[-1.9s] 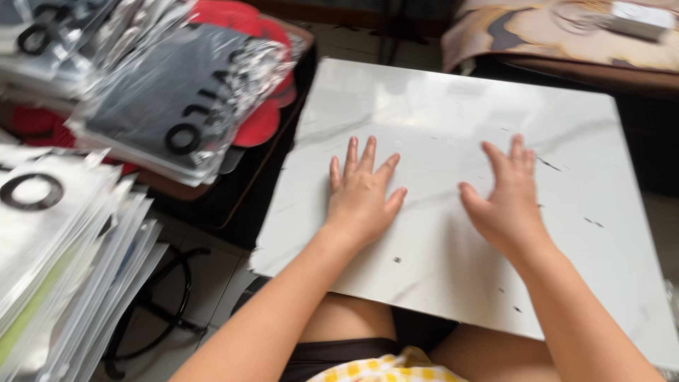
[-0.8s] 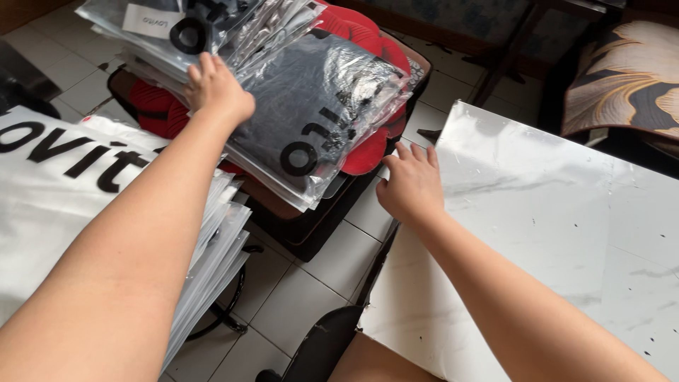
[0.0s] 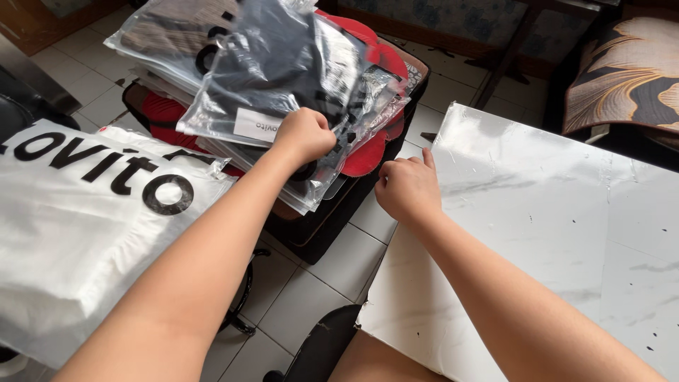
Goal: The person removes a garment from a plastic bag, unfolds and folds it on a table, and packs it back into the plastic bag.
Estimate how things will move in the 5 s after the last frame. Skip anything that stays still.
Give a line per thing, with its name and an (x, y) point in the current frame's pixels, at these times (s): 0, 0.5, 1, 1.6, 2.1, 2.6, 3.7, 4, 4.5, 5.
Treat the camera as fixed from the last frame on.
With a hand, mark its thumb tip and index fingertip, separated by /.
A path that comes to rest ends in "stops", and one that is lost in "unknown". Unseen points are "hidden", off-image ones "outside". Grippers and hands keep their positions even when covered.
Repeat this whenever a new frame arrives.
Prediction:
clear Lovito bag with dark navy garment: (276, 80) (298, 112) (303, 113) (318, 125) stops
clear Lovito zip bag for brown top: (175, 34) (175, 34) (175, 34) (175, 34) (215, 19) (310, 77) (631, 198) outside outside outside
brown ribbed top: (170, 34) (170, 34) (170, 34) (170, 34) (197, 23) (292, 86) (575, 166) (645, 209) outside outside
left hand: (322, 139)/(326, 139) (324, 124)/(314, 106) (317, 122)/(303, 99) (263, 89)/(244, 77) (246, 77)/(236, 68) (353, 102)/(357, 92) (422, 158)/(413, 132) (554, 250)/(536, 216) (494, 212)/(500, 174) (519, 219)/(536, 192)
right hand: (385, 180)/(385, 182) (385, 182)/(385, 188) (385, 178)/(386, 187) (386, 181)/(387, 190) (390, 183)/(390, 192) (409, 119)/(389, 132) (567, 211)/(563, 185) (643, 250)/(648, 227) (624, 293)/(657, 246) (678, 308)/outside

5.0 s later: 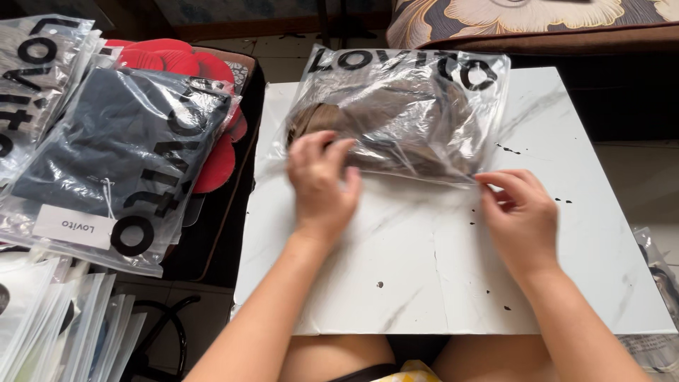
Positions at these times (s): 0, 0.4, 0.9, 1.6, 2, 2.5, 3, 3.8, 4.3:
clear Lovito zip bag for brown top: (395, 115) (375, 109) (371, 109) (361, 108) (332, 99) (353, 133) (365, 110) (305, 130) (243, 75)
brown ribbed top: (382, 127) (365, 116) (360, 117) (339, 114) (320, 100) (337, 127) (349, 121) (303, 141) (374, 144)
left hand: (352, 170)/(350, 142) (418, 185)/(424, 163) (399, 196)/(402, 167) (372, 166)/(374, 161) (245, 139)/(249, 134) (354, 185)/(350, 178) (340, 103)/(343, 96) (280, 160)/(332, 144) (227, 94)/(257, 84)
right hand: (484, 189)/(480, 176) (432, 187)/(435, 176) (406, 193)/(405, 174) (386, 173)/(386, 163) (455, 146)/(457, 136) (479, 182)/(469, 171) (373, 143)/(361, 136) (308, 130)/(307, 137) (470, 111)/(441, 110)

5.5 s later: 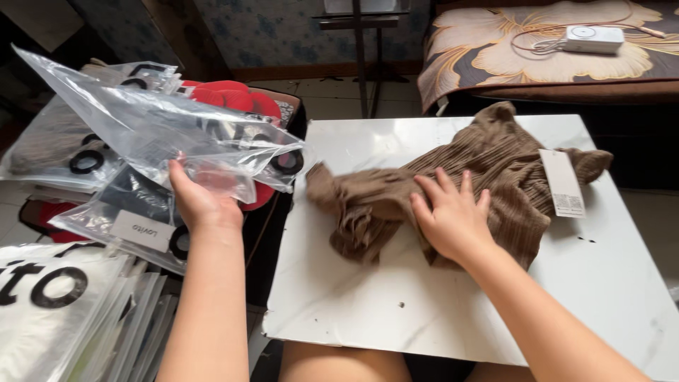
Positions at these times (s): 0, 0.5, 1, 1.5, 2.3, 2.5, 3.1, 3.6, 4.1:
clear Lovito zip bag for brown top: (170, 127) (3, 156) (112, 211) (87, 196) (107, 189) (136, 189) stops
brown ribbed top: (467, 191) (431, 183) (403, 185) (396, 184) (402, 177) (405, 176) (427, 165) (405, 166) (413, 174)
left hand: (172, 163)/(187, 148) (118, 186)/(35, 177) (107, 183)/(110, 195) (91, 191)/(115, 198) (98, 176)/(55, 177) (197, 157)/(175, 132) (389, 160)/(379, 157) (219, 167)/(240, 158) (372, 157)/(378, 139)
right hand: (413, 198)/(419, 175) (321, 210)/(322, 165) (302, 224)/(298, 175) (301, 216)/(299, 169) (331, 204)/(319, 181) (353, 200)/(350, 173) (492, 190)/(494, 185) (551, 184)/(554, 185) (406, 228)/(375, 179)

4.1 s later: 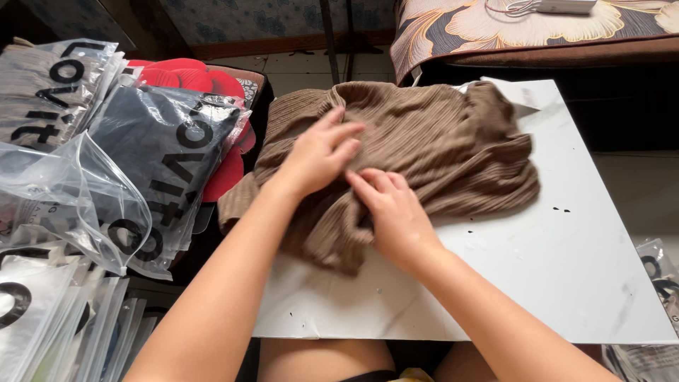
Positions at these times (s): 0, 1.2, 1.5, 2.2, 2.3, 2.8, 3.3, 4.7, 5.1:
brown ribbed top: (393, 159) (414, 152) (451, 161) (426, 160) (421, 164) (402, 181) (392, 177) (392, 219) (398, 202)
left hand: (348, 142)/(354, 122) (370, 170)/(349, 136) (383, 204)/(388, 178) (336, 152)/(343, 158) (349, 178)/(343, 166) (339, 143)/(351, 131) (339, 185)/(345, 164) (286, 139)/(281, 123) (336, 158)/(331, 141)
right hand: (387, 217)/(352, 167) (460, 144)/(459, 121) (523, 165)/(532, 138) (443, 184)/(439, 185) (440, 166)/(434, 170) (417, 156)/(417, 127) (416, 215)/(414, 184) (505, 127)/(501, 105) (398, 176)/(398, 146)

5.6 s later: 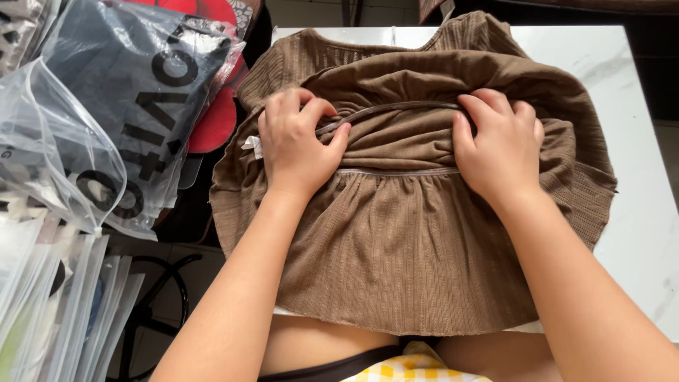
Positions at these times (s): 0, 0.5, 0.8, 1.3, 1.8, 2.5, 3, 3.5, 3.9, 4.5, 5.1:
brown ribbed top: (408, 175) (413, 172) (411, 175) (415, 174) (414, 185) (416, 185) (406, 163) (420, 163) (413, 168) (448, 187) (441, 176)
left hand: (343, 126)/(329, 120) (310, 94)/(309, 98) (347, 109)/(338, 114) (339, 106)/(332, 115) (340, 122)/(330, 127) (346, 128)/(340, 127) (386, 123)/(370, 99) (356, 116)/(357, 107) (324, 151)/(312, 126) (309, 131)/(305, 124) (263, 119)/(255, 109)
right hand: (457, 116)/(466, 93) (519, 96)/(522, 93) (503, 123)/(506, 113) (601, 133)/(601, 123) (649, 149)/(641, 137) outside (472, 125)/(475, 114) (524, 114)/(533, 119) (520, 121)/(546, 100) (535, 135)/(538, 129) (453, 214)/(482, 174)

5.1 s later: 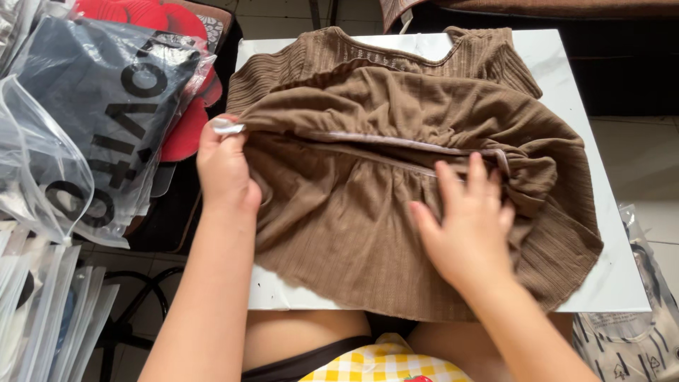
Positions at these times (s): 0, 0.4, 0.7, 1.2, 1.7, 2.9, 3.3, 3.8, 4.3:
brown ribbed top: (408, 170) (384, 136) (398, 127) (395, 139) (387, 155) (362, 137) (334, 137) (355, 157) (371, 199)
left hand: (243, 125)/(236, 116) (231, 136)/(233, 116) (402, 200)/(419, 203) (298, 85)/(314, 73) (323, 157)/(305, 122) (297, 124)/(278, 98) (300, 132)/(277, 104) (306, 151)/(284, 120) (291, 115)/(277, 112)
right hand: (421, 203)/(445, 166) (396, 144)/(394, 105) (422, 115)/(406, 115) (429, 179)/(441, 150) (327, 173)/(353, 131) (435, 144)/(429, 113) (453, 105)/(438, 88) (455, 130)/(448, 112) (424, 184)/(429, 163)

